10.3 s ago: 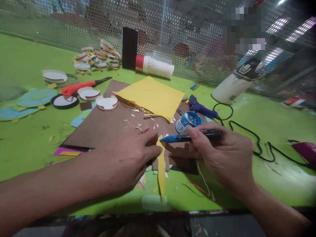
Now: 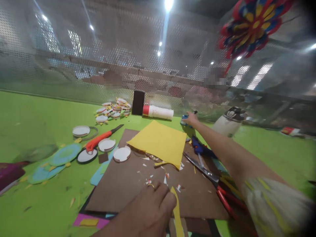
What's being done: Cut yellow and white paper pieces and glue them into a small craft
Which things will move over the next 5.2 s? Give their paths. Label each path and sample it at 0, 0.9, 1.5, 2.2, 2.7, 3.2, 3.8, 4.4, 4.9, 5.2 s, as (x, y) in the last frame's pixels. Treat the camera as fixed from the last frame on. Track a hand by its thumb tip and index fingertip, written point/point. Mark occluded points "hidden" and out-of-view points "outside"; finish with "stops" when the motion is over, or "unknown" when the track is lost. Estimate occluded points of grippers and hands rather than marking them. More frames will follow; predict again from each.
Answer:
long pointed yellow paper strip: (177, 215) (177, 215) (176, 224) (169, 194) (176, 189) (179, 178) (179, 180) (182, 182) (177, 184) (176, 183)
white paper cup base: (122, 154) (122, 154) (122, 154) (122, 154) (122, 154) (122, 154) (125, 156) (174, 184) (179, 190) (178, 188)
left hand: (161, 216)/(169, 219) (158, 190)/(160, 190) (179, 236)/(169, 227) (168, 206)/(163, 200) (177, 200)/(172, 188) (105, 143)/(109, 132) (127, 165)/(129, 152) (162, 193)/(168, 154) (172, 196)/(174, 159) (170, 193)/(176, 159)

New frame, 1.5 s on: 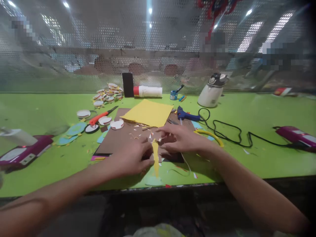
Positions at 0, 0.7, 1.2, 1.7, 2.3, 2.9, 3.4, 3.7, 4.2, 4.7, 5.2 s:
long pointed yellow paper strip: (156, 157) (152, 143) (155, 138) (158, 132) (158, 133) (157, 131) (156, 136) (156, 135) (156, 133) (157, 130) (154, 131)
white paper cup base: (117, 124) (117, 124) (117, 124) (117, 124) (119, 125) (152, 134) (155, 136) (154, 135) (153, 133) (156, 131) (152, 131)
left hand: (154, 158)/(150, 157) (149, 147)/(147, 146) (152, 140)/(151, 137) (101, 115)/(104, 109) (121, 129)/(122, 122) (144, 140)/(147, 116) (151, 141)/(151, 118) (150, 140)/(151, 117) (152, 137)/(151, 120) (150, 129)/(146, 116) (150, 128)/(148, 125)
right hand: (163, 146)/(155, 132) (162, 137)/(161, 141) (158, 137)/(160, 143) (160, 134)/(161, 138) (159, 134)/(161, 139) (159, 131)/(162, 135) (159, 134)/(163, 135) (159, 132)/(164, 130) (155, 137)/(158, 122) (155, 136)/(157, 122) (152, 137)/(153, 131)

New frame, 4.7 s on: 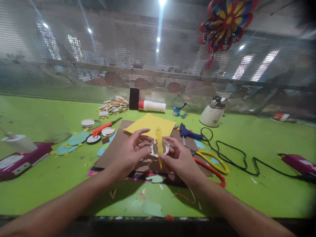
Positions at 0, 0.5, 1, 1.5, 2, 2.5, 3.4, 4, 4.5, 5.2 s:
long pointed yellow paper strip: (160, 147) (156, 147) stops
white paper cup base: (159, 149) (155, 148) (153, 146) (155, 147) (154, 146) (151, 144) (153, 147) (152, 146) (153, 146) (154, 148)
left hand: (154, 147)/(150, 132) (155, 146)/(152, 142) (153, 143)/(151, 140) (154, 145)/(152, 143) (151, 142)/(151, 141) (148, 141)/(150, 140) (152, 145)/(150, 143) (151, 143)/(150, 141) (151, 144)/(151, 142) (153, 146)/(152, 144)
right hand: (158, 155)/(161, 139) (155, 156)/(156, 148) (153, 158)/(161, 169) (154, 157)/(160, 168) (154, 157)/(161, 170) (156, 152)/(157, 170) stops

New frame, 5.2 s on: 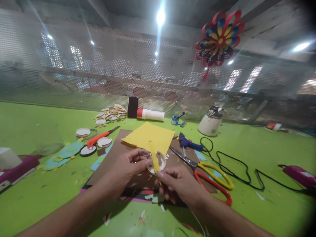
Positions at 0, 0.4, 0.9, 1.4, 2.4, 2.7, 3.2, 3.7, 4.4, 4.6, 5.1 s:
long pointed yellow paper strip: (155, 161) (154, 163) (155, 170) (154, 171) (154, 172) (155, 173) (154, 172) (152, 170) (152, 171) (153, 170) (155, 169)
white paper cup base: (156, 163) (154, 162) (156, 168) (155, 170) (155, 171) (155, 172) (155, 172) (152, 169) (153, 170) (154, 169) (156, 167)
left hand: (154, 160)/(152, 157) (151, 158)/(150, 154) (154, 163)/(154, 160) (155, 163)/(155, 159) (153, 163)/(153, 155) (155, 165)/(153, 156) (155, 166)/(152, 158) (152, 162)/(149, 158) (151, 158)/(152, 157) (149, 164)/(152, 159) (151, 164)/(157, 165)
right hand: (155, 172)/(158, 188) (163, 161)/(165, 177) (166, 156)/(168, 175) (161, 160)/(164, 176) (161, 161)/(163, 176) (161, 161)/(160, 170) (161, 164)/(160, 165) (160, 164)/(160, 168) (159, 165)/(159, 164) (160, 164)/(160, 164) (161, 163)/(161, 162)

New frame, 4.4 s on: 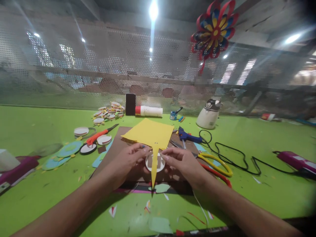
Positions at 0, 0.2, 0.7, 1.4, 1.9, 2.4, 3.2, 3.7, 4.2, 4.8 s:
long pointed yellow paper strip: (155, 163) (155, 162) (157, 161) (157, 163) (148, 154) (129, 152) (120, 156) stops
white paper cup base: (155, 162) (156, 161) (158, 159) (158, 161) (149, 153) (131, 152) (120, 155) stops
small yellow paper rectangle: hidden hidden hidden hidden hidden (94, 189) (94, 189) (94, 189) (94, 190) (103, 177)
left hand: (153, 150)/(153, 151) (151, 157)/(153, 152) (153, 156)/(159, 156) (157, 159)/(162, 161) (147, 152)/(147, 155) (127, 148)/(124, 153) (116, 149)/(114, 151) (95, 161)/(93, 165) (89, 193)/(95, 189) (105, 178)/(106, 178)
right hand: (161, 157)/(160, 157) (162, 156)/(161, 156) (163, 154)/(163, 155) (163, 156)/(162, 156) (166, 151)/(165, 152) (167, 151)/(166, 155) (174, 144)/(171, 149) (170, 149)/(169, 153) (168, 153)/(166, 158) (166, 155)/(165, 160)

